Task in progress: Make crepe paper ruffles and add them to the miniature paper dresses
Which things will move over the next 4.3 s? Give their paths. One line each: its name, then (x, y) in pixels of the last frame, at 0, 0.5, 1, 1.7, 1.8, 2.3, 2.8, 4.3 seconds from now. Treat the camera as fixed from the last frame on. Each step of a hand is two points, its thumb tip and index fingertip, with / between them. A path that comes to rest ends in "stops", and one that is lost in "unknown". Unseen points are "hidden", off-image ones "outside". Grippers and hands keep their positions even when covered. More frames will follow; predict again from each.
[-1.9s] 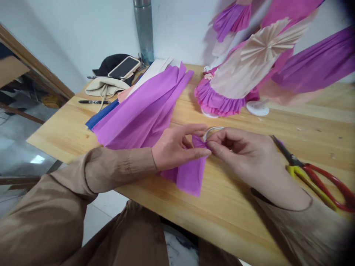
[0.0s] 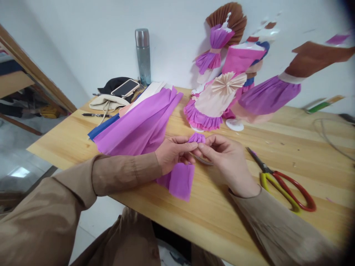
small purple paper ruffle: (197, 138) (199, 141) (204, 139) (203, 133) (203, 131) (201, 123) (199, 121) (197, 123)
left hand: (202, 144)/(198, 148) (203, 145)/(200, 150) (201, 147)/(202, 150) (198, 134)/(198, 138) (199, 132)/(198, 135) (198, 122)/(198, 125) (196, 120)/(195, 125) (189, 121)/(193, 118)
right hand: (194, 144)/(203, 151) (201, 140)/(201, 135) (203, 135)/(207, 139) (203, 135)/(204, 129) (202, 134)/(207, 137) (201, 125)/(202, 130) (198, 124)/(199, 128) (203, 124)/(199, 115)

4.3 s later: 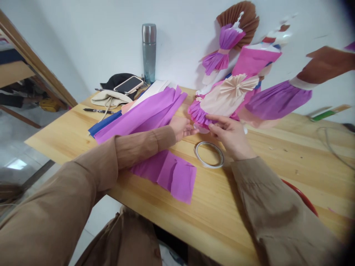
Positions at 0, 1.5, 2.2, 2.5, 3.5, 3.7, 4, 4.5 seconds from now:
left hand: (192, 122)/(197, 119) (200, 117)/(201, 120) (204, 117)/(202, 116) (203, 115)/(203, 117) (198, 115)/(199, 115) stops
right hand: (207, 125)/(203, 117) (206, 129)/(202, 117) (203, 130)/(200, 115) (202, 130)/(202, 113) (208, 131)/(202, 117) (209, 133)/(202, 120) (206, 135)/(197, 130) (207, 131)/(201, 118)

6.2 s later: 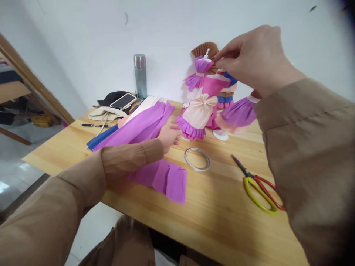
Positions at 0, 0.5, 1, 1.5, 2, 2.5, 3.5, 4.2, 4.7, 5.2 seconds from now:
left hand: (183, 133)/(181, 130) (186, 130)/(185, 134) (186, 129)/(183, 132) (186, 135)/(182, 136) (172, 131)/(180, 143) (171, 136)/(174, 148) (180, 153)/(182, 158) (188, 187)/(187, 195) (175, 148)/(177, 149) (172, 171)/(174, 162)
right hand: (220, 61)/(215, 59) (217, 60)/(211, 59) (218, 59)/(214, 59) (218, 60)/(213, 58) (215, 64)/(211, 61) (242, 92)/(235, 82) (251, 162)/(248, 161) (235, 160)/(236, 161) unknown

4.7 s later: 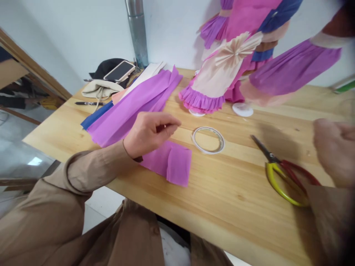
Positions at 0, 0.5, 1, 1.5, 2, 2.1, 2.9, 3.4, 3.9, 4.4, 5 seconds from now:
folded purple crepe paper strip: (170, 161) (170, 165) (148, 131) (142, 121) (142, 121) (142, 121) (142, 121) (142, 121) (142, 121) (157, 118) (157, 118)
large purple crepe paper sheet: (133, 106) (133, 106) (133, 106) (140, 91) (151, 94) (153, 98) (151, 101) (151, 106) (146, 120) stops
cream crepe paper sheet: (144, 78) (144, 78) (144, 78) (144, 78) (144, 78) (144, 78) (144, 78) (144, 78) (147, 86) (150, 81) (134, 65)
left hand: (176, 128)/(180, 129) (173, 154)/(176, 144) (141, 125)/(148, 123) (138, 111)/(137, 95) (140, 126)/(144, 106) (148, 141)/(151, 115) (137, 121)/(143, 113) (134, 123)/(143, 108) (132, 113)/(129, 102) (128, 104)/(134, 96) (111, 59)/(111, 52)

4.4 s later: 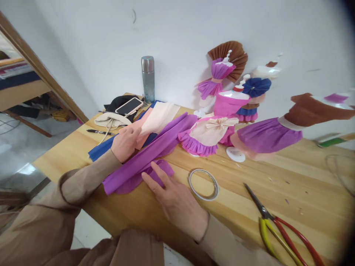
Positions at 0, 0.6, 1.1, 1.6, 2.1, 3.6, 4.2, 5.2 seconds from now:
folded purple crepe paper strip: (159, 171) (158, 161) (155, 155) (155, 161) hidden hidden hidden hidden
large purple crepe paper sheet: (149, 155) (150, 157) (128, 162) (148, 146) (149, 129) hidden (152, 116) (152, 116)
cream crepe paper sheet: (155, 121) (144, 112) (142, 128) (171, 169) (164, 175) (164, 107) (169, 140) (146, 154)
left hand: (135, 139)/(140, 131) (127, 113)/(128, 104) (133, 129)/(134, 115) (149, 158)/(145, 135) (139, 132)/(147, 120) (120, 188)/(135, 166) (131, 152)/(143, 137) (140, 150)/(144, 133)
right hand: (165, 193)/(142, 174) (151, 173)/(144, 167) (143, 170)/(139, 155) (161, 175)/(160, 174) (153, 197)/(148, 189) (172, 240)/(159, 154) (184, 169)/(185, 157) (176, 162)/(178, 162)

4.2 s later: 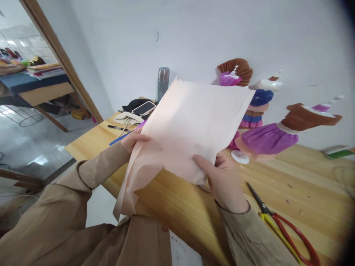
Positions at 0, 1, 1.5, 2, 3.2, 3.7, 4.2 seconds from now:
cream crepe paper sheet: (183, 133) (161, 145) (157, 146) (157, 146) (149, 139) (156, 143) (153, 142)
red and yellow scissors: (272, 219) (272, 219) (272, 219) (272, 219) (271, 218) (213, 195) (179, 169)
left hand: (152, 139)/(161, 130) (157, 140)/(160, 129) (156, 138)/(159, 127) (155, 136)/(157, 134) (155, 123)/(158, 117) (153, 132)/(154, 125) (152, 130)/(153, 127)
right hand: (194, 155)/(195, 148) (186, 154)/(187, 156) (183, 159)/(182, 145) (182, 157)/(183, 147) (273, 222)/(272, 212) (210, 203)/(201, 179) (182, 158)/(169, 166)

